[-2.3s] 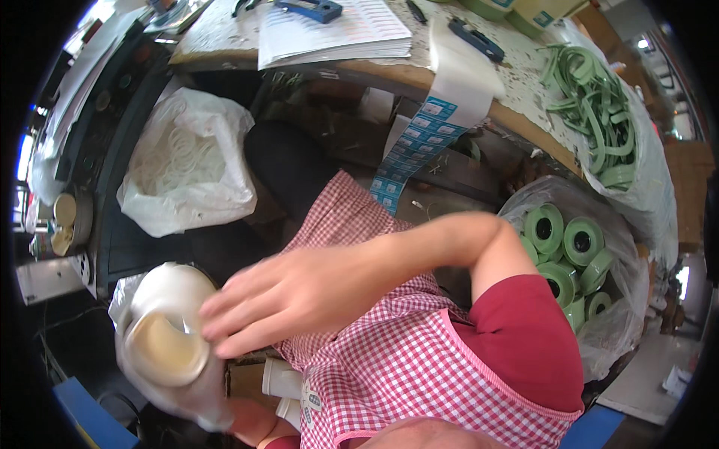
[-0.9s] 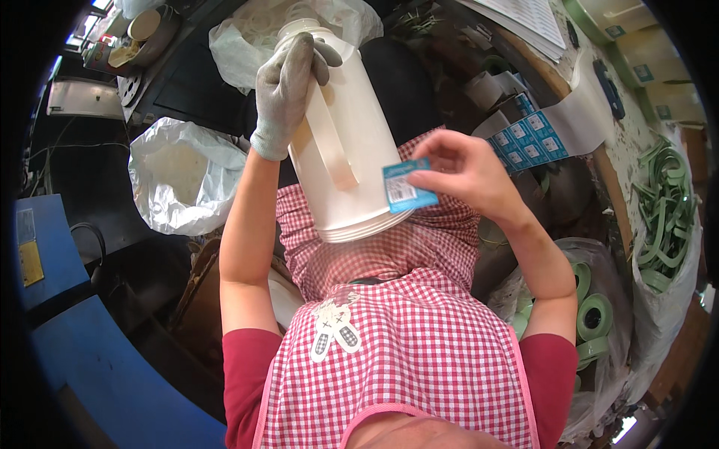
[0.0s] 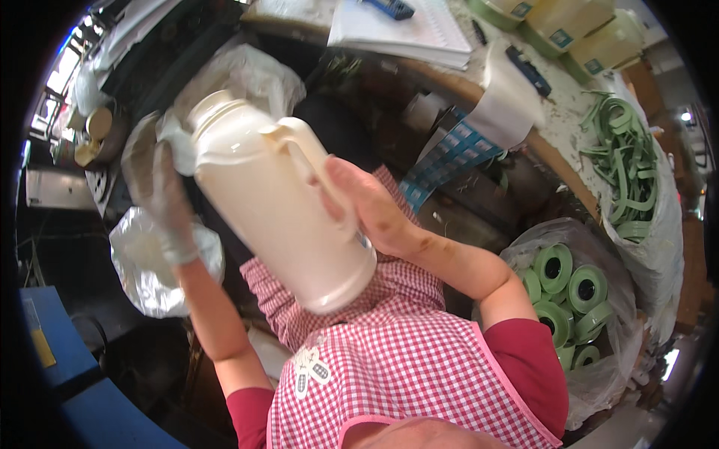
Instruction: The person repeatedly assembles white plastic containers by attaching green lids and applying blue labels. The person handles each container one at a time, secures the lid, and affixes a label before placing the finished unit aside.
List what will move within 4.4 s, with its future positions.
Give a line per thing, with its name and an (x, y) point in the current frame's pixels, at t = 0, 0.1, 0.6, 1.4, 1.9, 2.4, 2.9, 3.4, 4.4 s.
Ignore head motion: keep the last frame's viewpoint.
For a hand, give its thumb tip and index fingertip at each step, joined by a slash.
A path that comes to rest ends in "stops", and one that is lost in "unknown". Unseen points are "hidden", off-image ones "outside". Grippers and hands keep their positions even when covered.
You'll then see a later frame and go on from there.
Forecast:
cream plastic jug body: (281, 202) (259, 208) (286, 203) (293, 204) (294, 201) (276, 190) (277, 192) (288, 209) (168, 129)
slim black knife: (479, 31) (479, 31) (479, 35) (432, 39) (429, 35) (323, 152) (320, 187) (376, 112) (458, 22)
holographic logo sticker: hidden hidden hidden hidden hidden (280, 174) (266, 181) (254, 187) hidden
left hand: (157, 130)/(149, 112) (113, 149)/(140, 98) (243, 90)/(237, 106) (240, 95)/(243, 102) (245, 87)/(249, 98) (240, 172)/(231, 136) (249, 159)/(213, 113) (251, 93)/(220, 90) (185, 275)/(210, 224)
right hand: (324, 169)/(307, 185) (348, 143)/(324, 188) (469, 29)/(483, 32) (416, 36)/(430, 41) (408, 35)/(422, 34) (299, 163)/(316, 166) (292, 209)/(319, 182) (351, 86)/(375, 82) unknown

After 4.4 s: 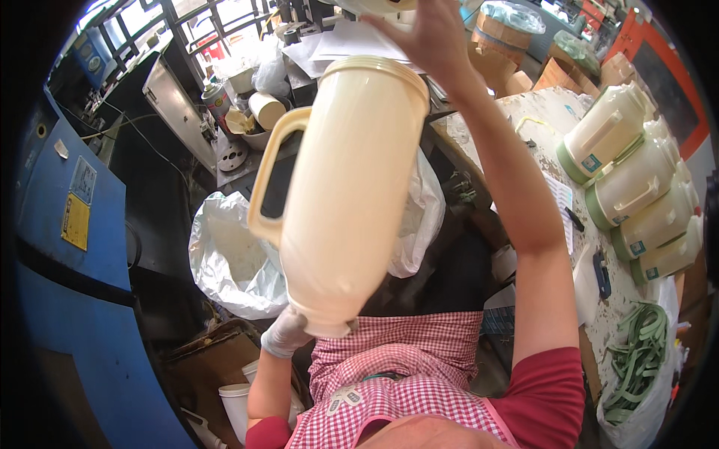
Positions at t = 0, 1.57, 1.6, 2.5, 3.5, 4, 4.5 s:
cream plastic jug body: (380, 6) (396, 229) (398, 231) (346, 222) (414, 345) (379, 340) (372, 335)
round green lid: hidden hidden hidden hidden (465, 202) (387, 234) (376, 254)
left hand: (306, 314)/(334, 283) (337, 280)/(340, 306) (343, 288)/(346, 316) (312, 233)/(318, 221) (353, 235)/(393, 194) (288, 286)/(307, 171) (346, 333)/(321, 213)
right hand: (379, 14)/outside (390, 131)/(398, 98) (394, 130)/(399, 96) (548, 341)/(556, 325) (514, 283)/(507, 213) (490, 237)/(429, 198) (394, 321)/(414, 226)

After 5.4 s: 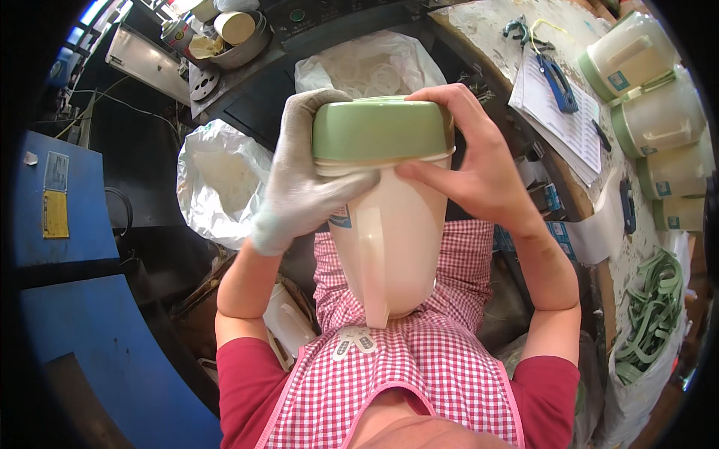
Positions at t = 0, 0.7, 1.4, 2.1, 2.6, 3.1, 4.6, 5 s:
cream plastic jug body: (388, 230) (417, 220) (421, 192) (339, 186) (398, 230) (346, 229) (397, 111) (642, 125)
round green lid: (383, 130) (434, 98) (461, 91) (428, 163) (398, 223) hidden hidden (620, 120)
green plastic carry handle: hidden hidden hidden (636, 356) (589, 261) (439, 103) (120, 296) hidden
left hand: (376, 170)/(344, 99) (376, 64)/(406, 81) (437, 290)/(436, 262) (337, 144)/(354, 123) (383, 113)/(398, 121) (299, 172)/(330, 153) (120, 108)/(193, 28) (218, 264)/(212, 262)
right hand: (408, 164)/(418, 101) (440, 142)/(461, 99) (494, 118)/(509, 96) (646, 364)/(645, 360) (643, 294)/(648, 271) (493, 159)/(451, 130) (547, 133)/(519, 124) (673, 102)/(686, 109)

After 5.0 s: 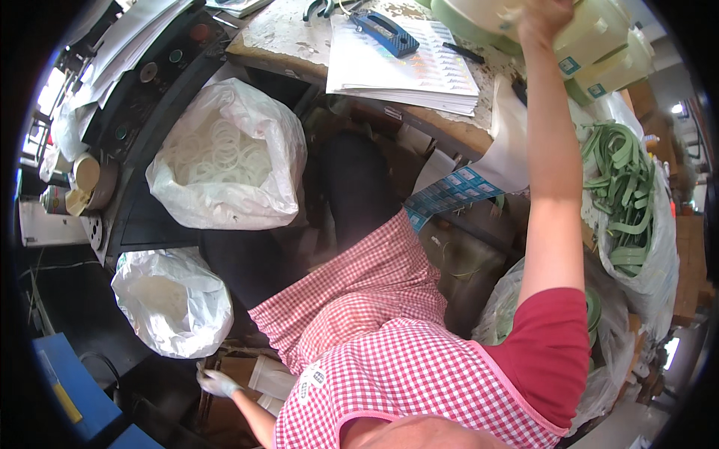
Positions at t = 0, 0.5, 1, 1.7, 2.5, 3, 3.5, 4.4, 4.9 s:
cream plastic jug body: (494, 13) hidden hidden hidden hidden hidden outside stops
cream plastic jug body: hidden hidden (96, 341) (270, 208) (282, 222) (285, 214) (284, 261) (293, 248) (296, 250)
round green lid: (463, 25) hidden hidden hidden hidden hidden (451, 6) stops
blue barcode label: hidden hidden (481, 198) (491, 216) (323, 261) (326, 248) hidden hidden hidden
slim black knife: (464, 53) (464, 53) (464, 53) (464, 53) (464, 53) (464, 53) (464, 53) (445, 59) (440, 77)
left hand: (201, 369)/(197, 369) (276, 387)/(260, 378) (203, 387)/(196, 379) (317, 279)/(306, 252) (339, 277)/(338, 250) (340, 274)/(354, 257) (136, 350)/(111, 256) (222, 151)/(239, 148) (215, 155)/(235, 150)
right hand: outside (504, 93)/(503, 101) (485, 204)/(495, 207) (497, 223)/(503, 225) (330, 251)/(326, 237) (332, 228)/(353, 208) (321, 193)/(292, 197) (444, 62)/(439, 59) (427, 73)/(440, 78)

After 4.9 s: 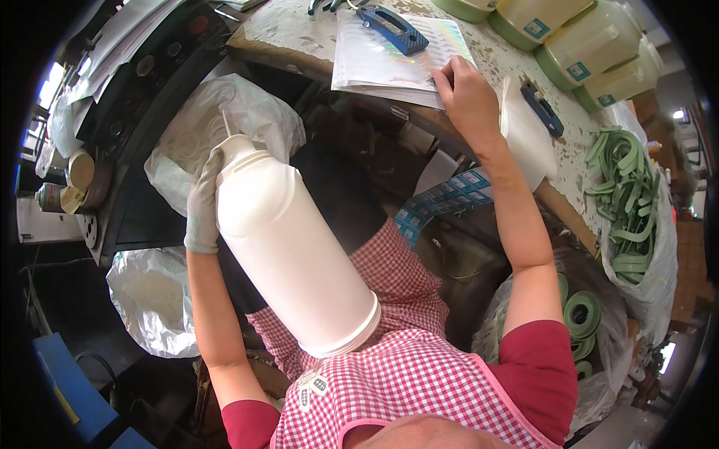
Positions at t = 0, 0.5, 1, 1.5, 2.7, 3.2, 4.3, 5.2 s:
cream plastic jug body: (294, 253) (290, 253) (288, 258) (294, 258) (280, 308) (136, 348) (201, 326) (147, 316)
slim black knife: (447, 76) (382, 112) (313, 215) hidden (453, 66) stops
holographic logo sticker: hidden (362, 114) (275, 232) (291, 247) hidden hidden hidden hidden
left hand: (212, 153)/(233, 148) (211, 192)/(204, 167) (261, 236)/(226, 193) (239, 135)/(226, 134) (190, 218)/(237, 161) (111, 393)/(72, 350) (238, 326)/(164, 303) (182, 316)/(90, 268)
right hand: (434, 72)/(447, 77) (380, 113)/(402, 114) (292, 233)/(314, 210) (434, 77)/(437, 59) (235, 219)/(283, 212) (228, 133)/(228, 130) (230, 337)/(199, 342) (165, 297)/(110, 319)

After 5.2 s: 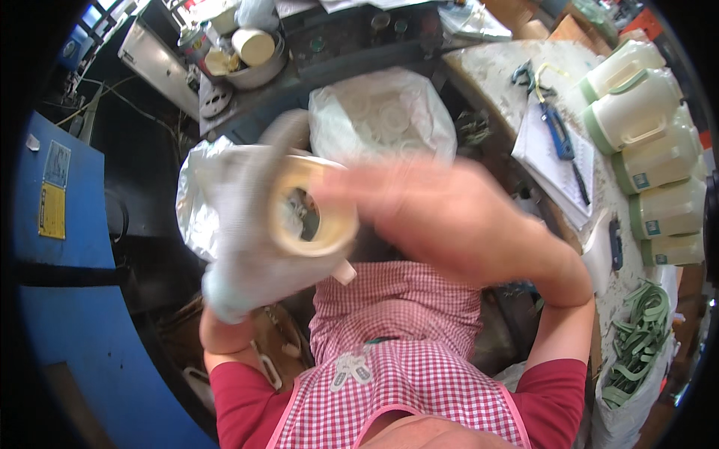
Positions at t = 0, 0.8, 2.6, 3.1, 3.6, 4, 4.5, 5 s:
cream plastic jug body: hidden (563, 237) (373, 209) (420, 261) (383, 276) (392, 317) (371, 347) (399, 281)
cream plastic jug body: (309, 213) outside hidden hidden hidden hidden hidden hidden
round green lid: hidden hidden (552, 424) (598, 222) (392, 117) (399, 211) (386, 236) (413, 182)
blue barcode label: hidden (441, 238) (368, 126) (399, 239) (381, 284) (385, 324) (383, 284) (381, 255)
left hand: (329, 236)/(294, 129) (427, 6)/(458, 7) (362, 94)/(383, 88) (361, 141)/(402, 126) (247, 164)/(330, 122) (307, 322)/(310, 170) (355, 270)/(300, 244) (339, 150)/(364, 144)
right hand: (387, 213)/(324, 188) (687, 240)/(682, 182) (539, 422)/(542, 422) (628, 285)/(636, 246) (512, 133)/(431, 103) (519, 210)/(439, 135) (395, 322)/(456, 245) (415, 239)/(456, 158)

